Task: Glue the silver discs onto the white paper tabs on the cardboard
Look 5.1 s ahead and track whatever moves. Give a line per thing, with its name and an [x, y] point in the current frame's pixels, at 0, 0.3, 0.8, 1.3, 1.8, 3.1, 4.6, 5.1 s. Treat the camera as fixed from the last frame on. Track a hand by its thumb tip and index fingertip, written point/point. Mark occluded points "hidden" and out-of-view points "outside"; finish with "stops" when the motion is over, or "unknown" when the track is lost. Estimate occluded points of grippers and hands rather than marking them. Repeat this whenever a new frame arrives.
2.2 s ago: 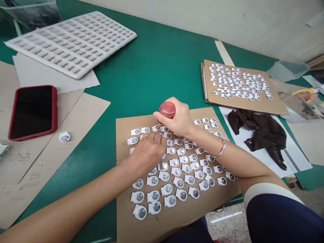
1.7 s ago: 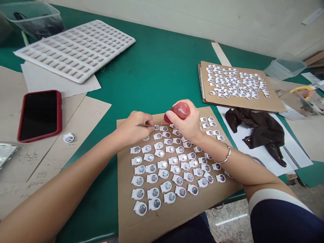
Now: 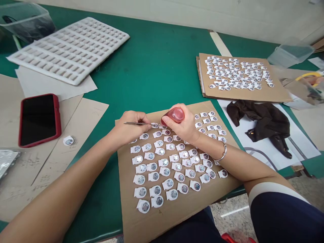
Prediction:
red glue squeeze bottle: [174, 116] [174, 116] [174, 116] [174, 117] [174, 117] [171, 119] [183, 102] [181, 96]
metal tweezers: [136, 124] [136, 124] [135, 123] [135, 123] [136, 123] [136, 123] [135, 122] [103, 109]
left hand: [151, 126]/[149, 128] [152, 126]/[149, 128] [151, 126]/[149, 128] [152, 126]/[149, 128] [151, 127]/[149, 128] [151, 127]/[149, 127] [150, 125]/[149, 126] [131, 110]/[131, 111]
right hand: [163, 119]/[171, 111] [163, 120]/[170, 111] [163, 119]/[171, 112] [162, 121]/[170, 113] [163, 120]/[171, 112] [161, 123]/[168, 114] [187, 92]/[183, 96] [187, 80]/[176, 95]

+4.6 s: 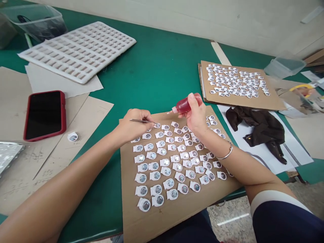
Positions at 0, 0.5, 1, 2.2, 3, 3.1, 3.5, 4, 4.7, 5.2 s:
red glue squeeze bottle: [186, 105] [185, 99] [217, 107] [243, 118] [237, 118] [238, 118] [241, 118] [246, 120] [249, 120] [273, 117]
metal tweezers: [142, 121] [129, 104] [133, 103] [118, 106] [120, 112] [119, 113] [116, 112] [111, 110] stops
white paper tab with silver disc: [157, 126] [157, 126] [157, 126] [157, 126] [157, 126] [157, 126] [157, 126] [156, 125] [157, 115] [167, 120]
left hand: [154, 125]/[153, 126] [139, 109]/[139, 110] [135, 109]/[137, 110] [110, 113]/[104, 115] [112, 116]/[108, 119] [112, 117]/[108, 119] [134, 115]/[132, 114] [159, 125]/[159, 125] [166, 115]/[161, 115] [177, 122]/[170, 119]
right hand: [191, 96]/[187, 99] [191, 85]/[180, 98] [226, 94]/[213, 104] [251, 114]/[237, 114] [246, 112]/[231, 114] [247, 112]/[230, 114] [252, 111]/[234, 114] [255, 113]/[240, 115] [262, 112]/[247, 114] [293, 112]/[278, 104]

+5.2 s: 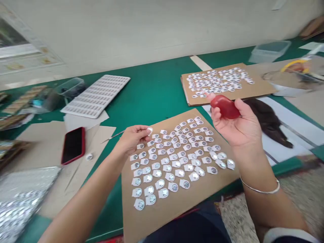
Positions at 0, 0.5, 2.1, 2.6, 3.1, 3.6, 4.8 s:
red glue squeeze bottle: [225, 107] [233, 115] [222, 122] stops
white paper tab with silver disc: [150, 130] [172, 131] [212, 107] stops
dark brown cloth: [265, 119] [265, 119] [254, 111] stops
left hand: [152, 131]/[149, 130] [177, 133]/[172, 129] [216, 103]/[213, 104] [219, 108]/[216, 108] [217, 110]/[216, 109] [217, 111]/[215, 110] [215, 105]/[214, 106]
right hand: [233, 100]/[220, 97] [232, 117]/[242, 109] [219, 104]/[218, 106] [219, 108]/[217, 108] [216, 109]/[217, 110] [217, 111]/[218, 111] [221, 104]/[222, 106]

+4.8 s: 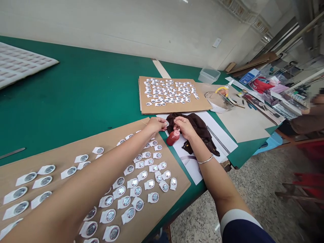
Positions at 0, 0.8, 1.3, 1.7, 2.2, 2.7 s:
metal tweezers: [10, 154] [10, 154] [24, 157] [25, 158] [24, 159] [30, 160]
white paper tab with silver disc: [166, 124] [71, 161] stops
dark brown cloth: [197, 129] [187, 133] stops
left hand: [169, 120]/[169, 120] [72, 164]/[69, 163] outside outside outside outside
right hand: [173, 120]/[174, 121] [192, 118]/[193, 118] [185, 145]/[188, 135] unknown

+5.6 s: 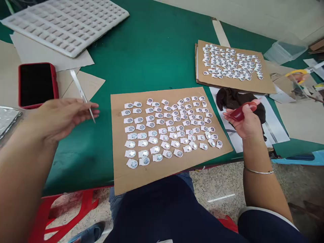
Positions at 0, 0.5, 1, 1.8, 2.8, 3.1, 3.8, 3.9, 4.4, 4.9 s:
red glue squeeze bottle: [242, 113] [228, 106] [228, 104] [270, 59] [226, 37] [211, 29] [200, 37] [186, 54] [165, 79] [163, 83]
metal tweezers: [83, 95] [88, 110] [93, 125] [129, 88] [145, 100] [145, 100] [151, 102] [152, 108] [155, 105] [155, 108]
right hand: [244, 105]/[236, 108] [229, 100]/[222, 104] [229, 97]/[223, 102] [310, 40]/[267, 48] unknown

